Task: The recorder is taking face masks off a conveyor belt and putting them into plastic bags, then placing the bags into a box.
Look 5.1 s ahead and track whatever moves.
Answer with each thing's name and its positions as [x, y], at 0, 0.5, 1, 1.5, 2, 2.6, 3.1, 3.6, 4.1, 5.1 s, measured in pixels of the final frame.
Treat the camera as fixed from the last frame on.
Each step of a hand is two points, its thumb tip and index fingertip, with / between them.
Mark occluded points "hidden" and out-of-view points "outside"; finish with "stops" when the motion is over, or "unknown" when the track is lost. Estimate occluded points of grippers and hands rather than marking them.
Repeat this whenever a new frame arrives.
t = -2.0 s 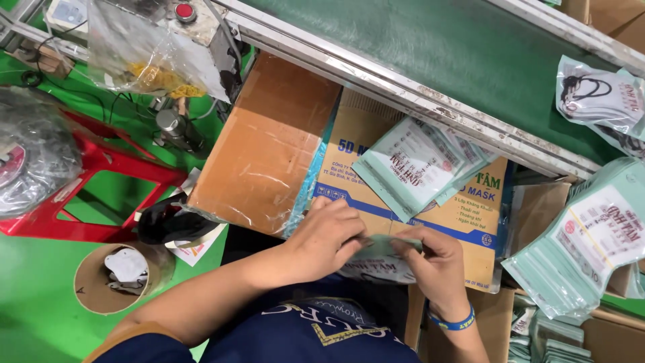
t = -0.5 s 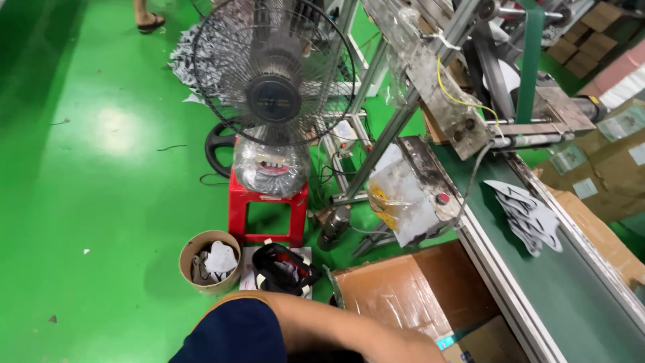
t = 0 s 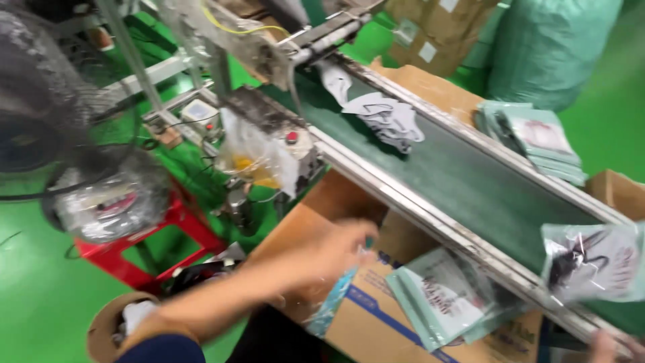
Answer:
filled mint-green mask pouch: [590, 262] [607, 242] stops
stack of grey face masks: [388, 121] [386, 116] [452, 219] [387, 287] [383, 290] [363, 289] [378, 347] [382, 295] [401, 328] [400, 348]
mint-green plastic pouch: [438, 297] [438, 297] [438, 297] [438, 297] [438, 297] [438, 297] [435, 269] [453, 313] [399, 326] [400, 342]
left hand: [375, 251]/[377, 233] [383, 132]/[403, 117] [445, 250]/[448, 202] [359, 300]/[377, 259] [366, 307]/[376, 273] [349, 295]/[366, 270] [369, 344]/[385, 326] [379, 296]/[388, 290] [387, 343]/[396, 338] [380, 328]/[378, 323]
right hand: [568, 350]/[571, 339] [498, 338]/[499, 333] [417, 263]/[450, 241] [380, 313]/[402, 280] [378, 314]/[386, 288] [421, 315]/[424, 297] [415, 292]/[417, 276] [419, 307]/[413, 292] [380, 335]/[390, 304] [424, 352]/[422, 341]

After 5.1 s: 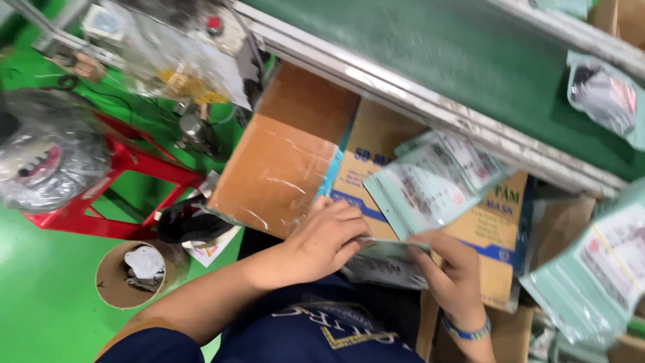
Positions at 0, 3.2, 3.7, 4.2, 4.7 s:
stack of grey face masks: [385, 268] [580, 119] stops
mint-green plastic pouch: [385, 262] [585, 126] stops
stack of grey face masks: hidden outside [418, 180] [344, 207] [336, 205]
left hand: [365, 247]/[363, 242] outside [376, 181]/[380, 91] [327, 224]/[339, 177] [324, 211]/[334, 187]
right hand: [415, 255]/[412, 246] [453, 205]/[454, 198] [405, 198]/[417, 172] [349, 229]/[363, 185] [373, 225]/[379, 201]

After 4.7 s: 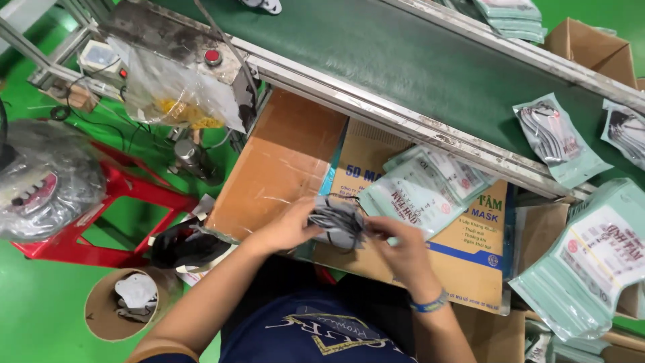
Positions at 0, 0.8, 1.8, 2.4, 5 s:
stack of grey face masks: [338, 222] [347, 236] [329, 177] [376, 271] hidden
mint-green plastic pouch: [411, 202] [411, 202] [420, 200] [422, 191] [382, 260]
left hand: [325, 229]/[334, 205] [338, 242]/[342, 208] [317, 194]/[320, 185] [366, 265]/[378, 243] [360, 263]/[355, 256]
right hand: [373, 242]/[377, 218] [349, 245]/[352, 217] [395, 229]/[398, 225] [404, 220]/[406, 205] unknown

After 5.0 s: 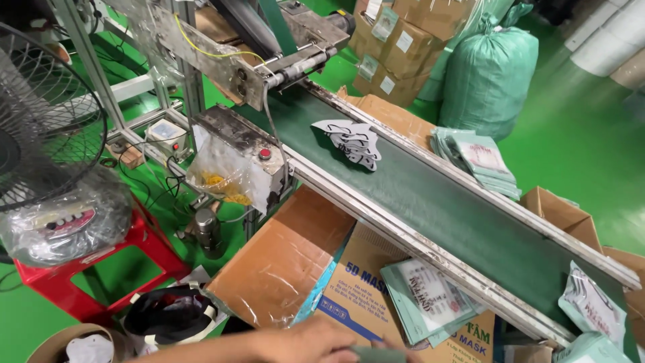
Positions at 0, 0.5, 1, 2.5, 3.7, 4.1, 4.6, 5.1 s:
mint-green plastic pouch: [378, 355] [506, 248] stops
stack of grey face masks: [351, 142] [372, 143] [396, 151] [346, 306] [345, 328] outside [365, 350] [386, 289]
mint-green plastic pouch: [423, 300] [423, 300] [423, 300] [423, 300] [414, 297] [401, 289] [399, 295] [411, 306]
left hand: [351, 357]/[347, 349] [365, 172]/[377, 136] [375, 155]/[377, 152] [324, 322]/[333, 291] [329, 326]/[349, 298] [341, 358]/[357, 344] [343, 340]/[355, 335] [369, 290]/[368, 285]

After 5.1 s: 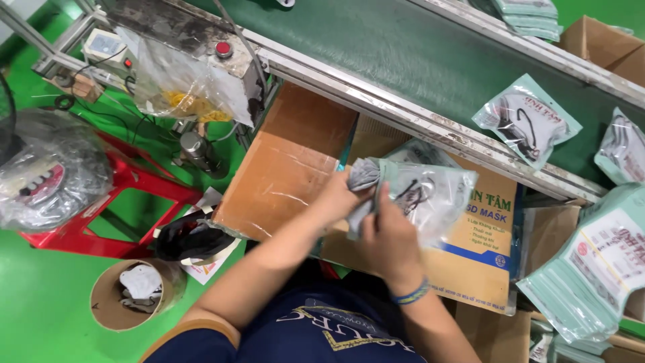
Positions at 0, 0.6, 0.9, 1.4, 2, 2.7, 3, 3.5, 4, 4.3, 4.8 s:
stack of grey face masks: [388, 192] [400, 227] [396, 250] [398, 251] [398, 258] [571, 88] stops
mint-green plastic pouch: [418, 200] [401, 226] [397, 247] [400, 244] [399, 255] [575, 89] stops
stack of grey face masks: outside outside outside outside outside outside [338, 3] [399, 19] [385, 188] [345, 203] [328, 226]
left hand: [371, 195]/[369, 189] [383, 248]/[394, 249] [385, 258]/[402, 248] [392, 239]/[391, 228] [381, 243]/[370, 235] [354, 93]/[361, 33] [341, 44]/[364, 3] [385, 53]/[389, 12] [366, 214]/[369, 136] [332, 224]/[343, 167] [315, 215]/[319, 187]
right hand: [376, 212]/[383, 187] [409, 231]/[437, 191] [391, 248]/[397, 229] [413, 239]/[412, 230] [440, 243]/[434, 235] [541, 182]/[577, 168] [510, 225]/[507, 212] [478, 198]/[485, 182] [397, 218]/[404, 198] [347, 236]/[360, 187] [336, 220]/[342, 190]

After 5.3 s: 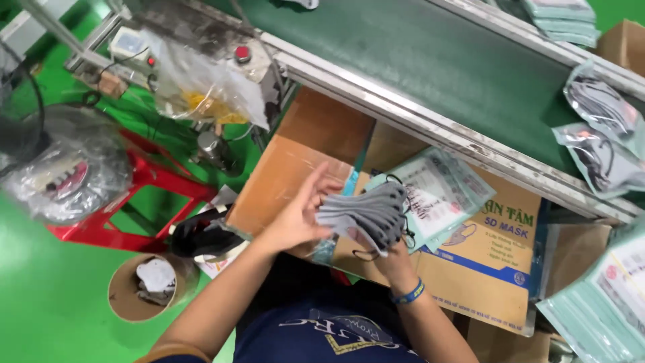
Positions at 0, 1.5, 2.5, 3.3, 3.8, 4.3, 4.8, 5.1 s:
stack of grey face masks: [365, 215] [373, 224] [413, 211] [392, 284] [393, 285] [422, 219] [557, 140] [557, 140]
mint-green plastic pouch: [433, 197] [419, 233] [419, 210] [396, 276] [395, 275] [423, 205] [567, 140] [567, 140]
stack of grey face masks: outside outside outside outside outside outside outside [368, 9]
left hand: [339, 236]/[338, 181] [364, 224]/[380, 210] [383, 215]/[385, 206] [396, 255]/[399, 227] [381, 257]/[385, 247] [346, 202]/[345, 183] [373, 107]/[367, 70] [354, 38]/outside
right hand: [352, 235]/[353, 219] [419, 215]/[408, 203] [374, 234]/[383, 205] [414, 255]/[410, 247] [426, 263]/[426, 250] [461, 225]/[465, 212] [531, 251]/[531, 238] [504, 271]/[493, 268]

